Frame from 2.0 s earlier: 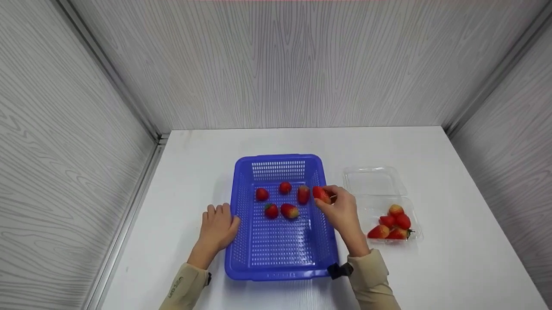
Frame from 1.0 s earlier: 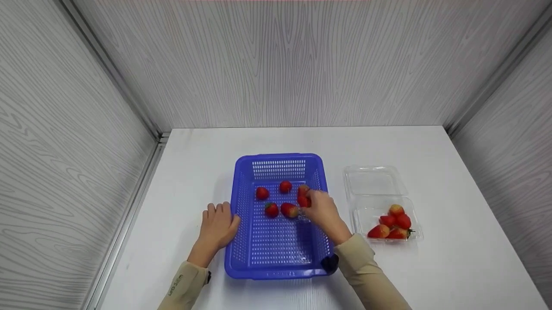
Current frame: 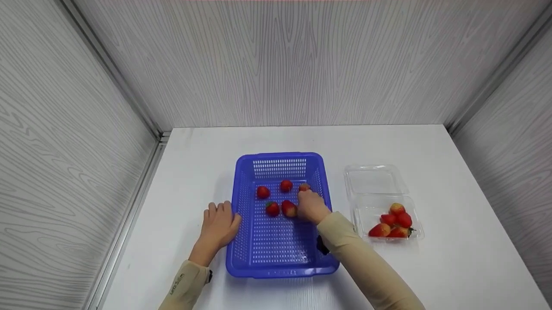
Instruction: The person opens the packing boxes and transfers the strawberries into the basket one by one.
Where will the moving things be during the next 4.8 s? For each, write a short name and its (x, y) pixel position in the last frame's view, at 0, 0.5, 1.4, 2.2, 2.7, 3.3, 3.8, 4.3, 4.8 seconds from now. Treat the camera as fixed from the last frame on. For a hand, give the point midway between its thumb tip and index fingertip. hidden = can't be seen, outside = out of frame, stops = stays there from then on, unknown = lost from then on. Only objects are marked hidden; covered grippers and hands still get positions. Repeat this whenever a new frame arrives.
small red strawberry: (388, 220) (388, 220) (388, 220) hidden hidden (384, 216) (377, 218) (379, 216) (380, 211)
right hand: (295, 201) (296, 208) (300, 194) (357, 176) (383, 197) (378, 211) (374, 215) (375, 212) (376, 208)

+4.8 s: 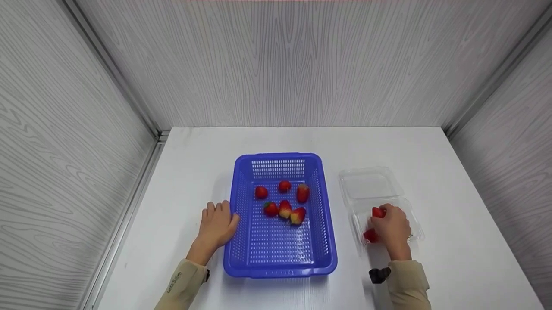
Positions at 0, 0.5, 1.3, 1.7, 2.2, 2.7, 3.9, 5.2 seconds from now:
small red strawberry: (378, 213) (372, 205) (336, 205) (315, 211) (298, 212) (275, 212) (263, 228) (266, 229)
right hand: (374, 209) (367, 200) (329, 200) (308, 208) (291, 212) (272, 213) (260, 223) (299, 187)

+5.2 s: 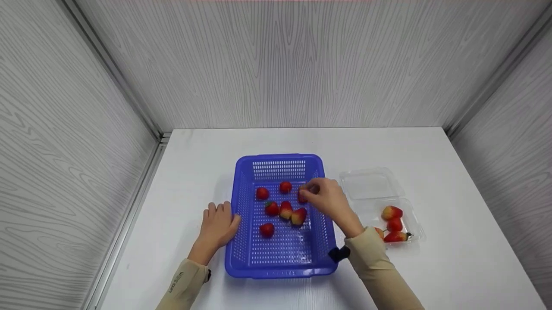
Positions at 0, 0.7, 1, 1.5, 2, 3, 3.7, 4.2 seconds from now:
large red and yellow strawberry: (392, 213) (389, 213) (387, 213) (386, 214) (381, 216) (378, 216) (375, 204) (344, 199)
right hand: (299, 188) (368, 193) (382, 202) (381, 210) (377, 210) (375, 211) (369, 199) (336, 195)

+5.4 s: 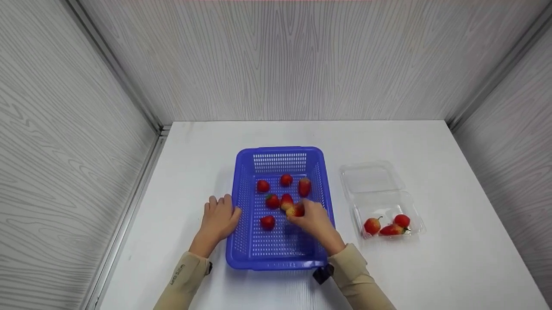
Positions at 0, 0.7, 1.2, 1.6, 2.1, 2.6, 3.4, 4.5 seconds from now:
large red and yellow strawberry: (295, 211) (290, 229) stops
pointed red and yellow strawberry: (372, 226) (372, 226) (372, 226) (372, 226) (372, 226) (372, 226) (371, 225) (356, 200)
right hand: (289, 210) (290, 218) (286, 217) (286, 219) (298, 208) (358, 191) (365, 220) (350, 196)

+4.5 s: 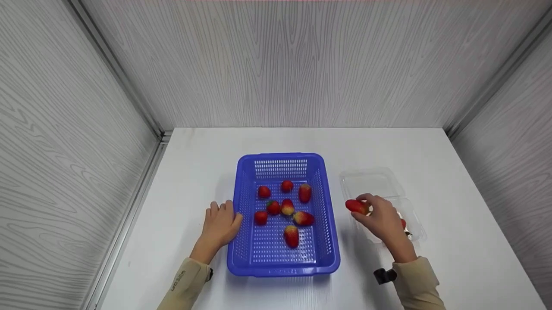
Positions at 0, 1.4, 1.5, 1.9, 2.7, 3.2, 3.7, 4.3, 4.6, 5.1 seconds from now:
pointed red and yellow strawberry: (357, 207) (268, 236) stops
round red strawberry: (403, 224) (403, 224) (403, 224) (403, 224) (403, 224) (403, 224) (397, 230) (392, 235) (390, 233) (390, 224)
right hand: (351, 203) (268, 235) (268, 235) (266, 234) (269, 222) (320, 195) (387, 208) (390, 226) (387, 225) (386, 215)

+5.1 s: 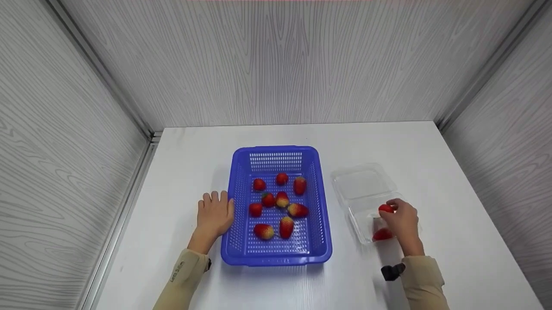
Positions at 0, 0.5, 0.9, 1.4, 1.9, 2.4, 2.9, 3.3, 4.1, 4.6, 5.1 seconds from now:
round red strawberry: (386, 209) (362, 199) (323, 203) (300, 216) hidden hidden hidden (302, 228) stops
long strawberry with green stem: (382, 234) (382, 234) (382, 234) (382, 234) (382, 234) (382, 234) (382, 234) (382, 234) (382, 234) (382, 233) (373, 225)
right hand: (381, 202) (355, 193) (316, 198) (293, 212) (295, 218) (294, 220) (296, 216) (318, 195) (379, 218) (380, 225) (371, 221)

